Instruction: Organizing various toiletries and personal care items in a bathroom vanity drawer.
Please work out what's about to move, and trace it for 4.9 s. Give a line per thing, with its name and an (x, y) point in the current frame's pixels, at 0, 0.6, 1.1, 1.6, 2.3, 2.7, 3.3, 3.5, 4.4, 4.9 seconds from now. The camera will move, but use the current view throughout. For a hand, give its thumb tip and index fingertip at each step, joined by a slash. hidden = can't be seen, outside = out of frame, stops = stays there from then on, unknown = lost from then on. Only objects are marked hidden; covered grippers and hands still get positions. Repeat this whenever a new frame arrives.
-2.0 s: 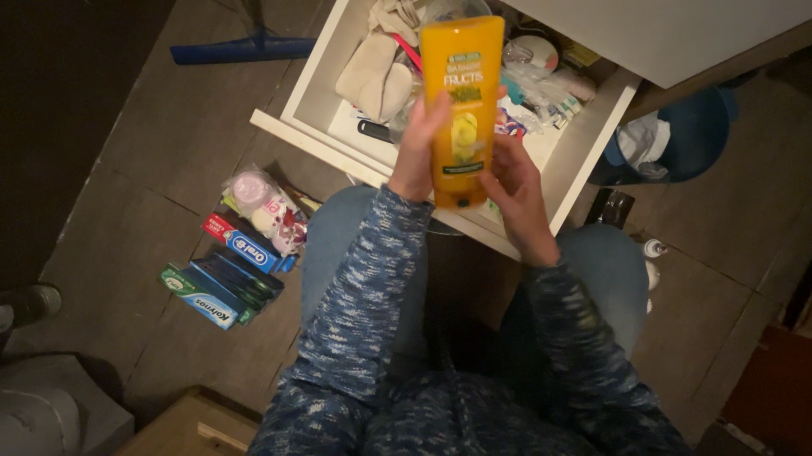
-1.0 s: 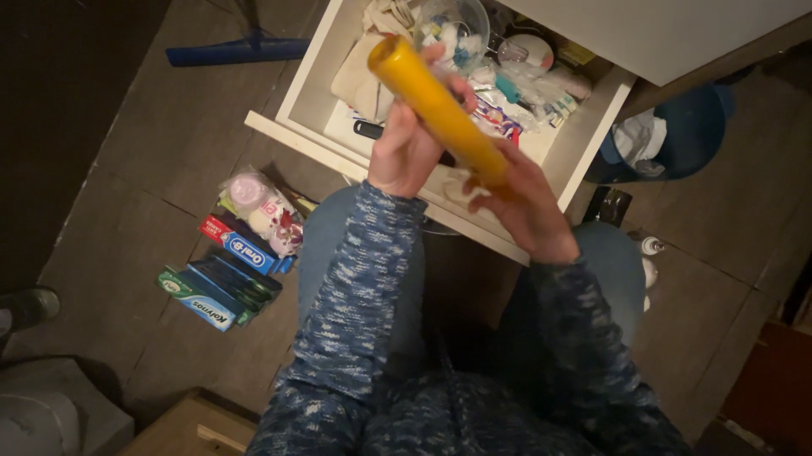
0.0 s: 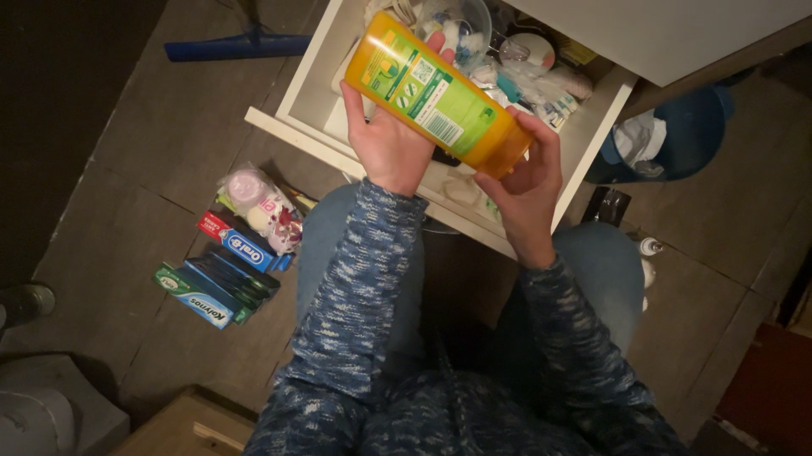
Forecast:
yellow Fructis bottle: (438, 96) (449, 136) (452, 135) (452, 134) (449, 125) (482, 106) outside hidden hidden hidden
left hand: (340, 78)/(402, 33) (393, 63)/(450, 38) (395, 62)/(455, 36) (394, 59)/(454, 32) (389, 51)/(448, 21) (429, 53)/(473, 21) unknown
right hand: (472, 175)/(519, 117) (450, 201)/(461, 152) (450, 200)/(462, 150) (449, 199)/(462, 148) (450, 194)/(462, 141) (450, 165)/(518, 91) (564, 19)/outside unknown

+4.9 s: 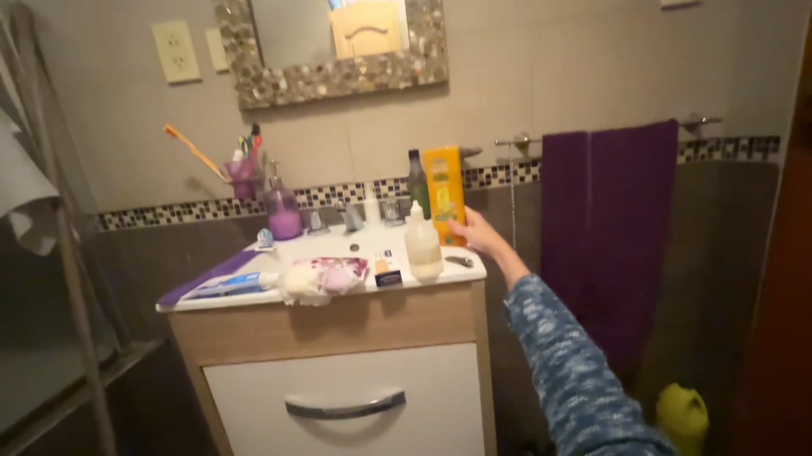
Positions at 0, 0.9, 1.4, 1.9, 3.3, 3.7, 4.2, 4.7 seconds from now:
yellow Fructis bottle: (445, 195) (453, 223) hidden hidden hidden hidden hidden hidden
right hand: (448, 221)/(443, 210) (462, 254)/(468, 233) outside outside outside outside stops

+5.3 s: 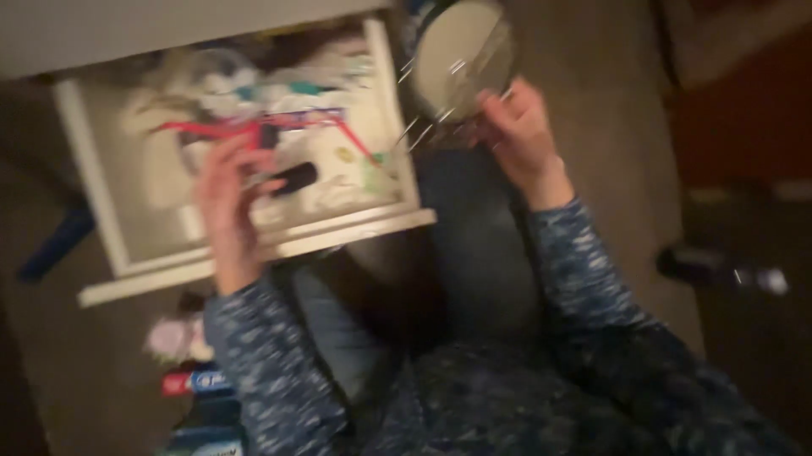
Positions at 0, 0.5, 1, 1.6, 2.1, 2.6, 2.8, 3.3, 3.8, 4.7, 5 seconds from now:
round mirror with wire stand: (462, 61) (593, 224) (568, 256) (567, 257) hidden hidden hidden hidden hidden hidden hidden
clear plastic bowl: (218, 86) (218, 86) (218, 86) (218, 86) (218, 86) (218, 86) (218, 86) (196, 101) (199, 122) outside outside
left hand: (230, 165)/(247, 137) (442, 172)/(446, 160) (558, 188)/(540, 176) (637, 274)/(649, 260) (565, 234)/(572, 226) (229, 192)/(243, 196) (201, 205)/(217, 208) (112, 206)/(132, 205) (126, 206)/(117, 200) outside outside
right hand: (493, 102)/(492, 96) (596, 240)/(595, 244) (567, 267)/(567, 267) (572, 267)/(574, 263) (618, 177)/(622, 173) (370, 139)/(362, 124) (306, 147)/(300, 133) (241, 103)/(251, 100) (236, 116)/(235, 115) outside outside

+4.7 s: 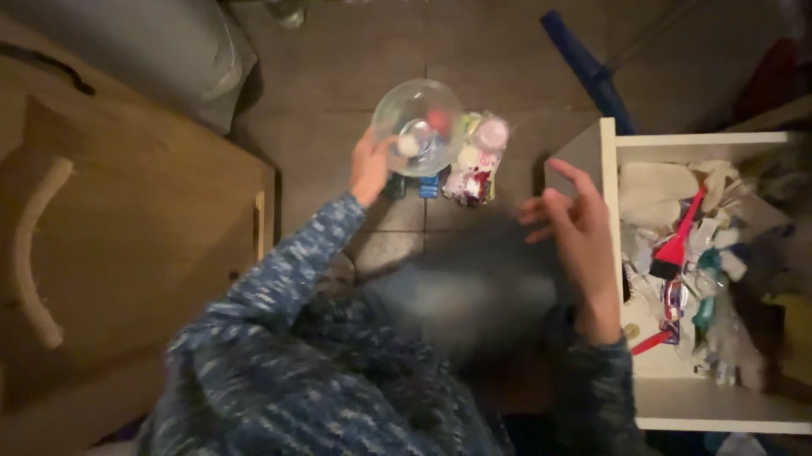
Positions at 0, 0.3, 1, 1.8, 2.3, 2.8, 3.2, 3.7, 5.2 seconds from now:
clear plastic bowl: (419, 128) (399, 211) (425, 237) (469, 242) stops
clear plastic bag with yellow soap: (629, 234) (629, 234) (629, 234) (602, 245) (631, 259) (789, 359) (810, 392) (779, 351) (787, 278)
left hand: (392, 141)/(396, 125) (376, 208)/(383, 198) (414, 230)/(413, 234) (430, 224)/(434, 230) (503, 231)/(508, 230) (765, 322)/(786, 277) (785, 373)/(803, 351) (778, 351)/(783, 328) (742, 270)/(759, 262)
right hand: (550, 192)/(555, 162) (517, 196)/(523, 167) (784, 263)/(774, 248) (585, 280)/(617, 263) (637, 264)/(640, 269) outside outside outside outside

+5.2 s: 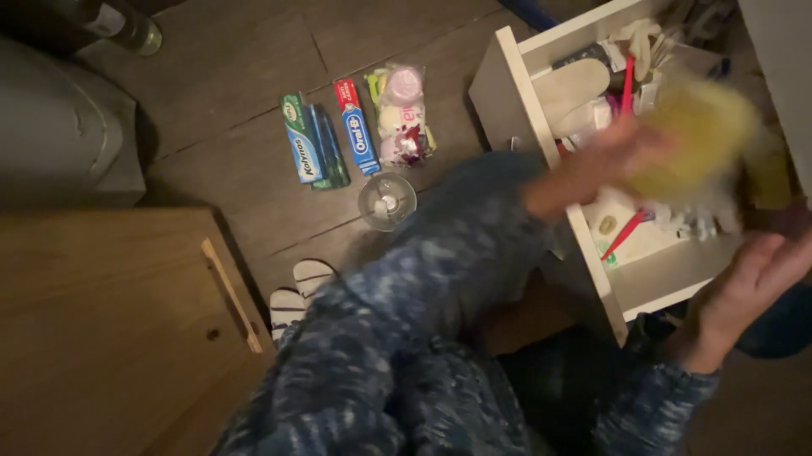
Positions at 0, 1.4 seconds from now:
clear plastic bag with yellow soap: (685, 142) outside
left hand: (643, 146)/(659, 132) outside
right hand: (765, 235)/outside outside

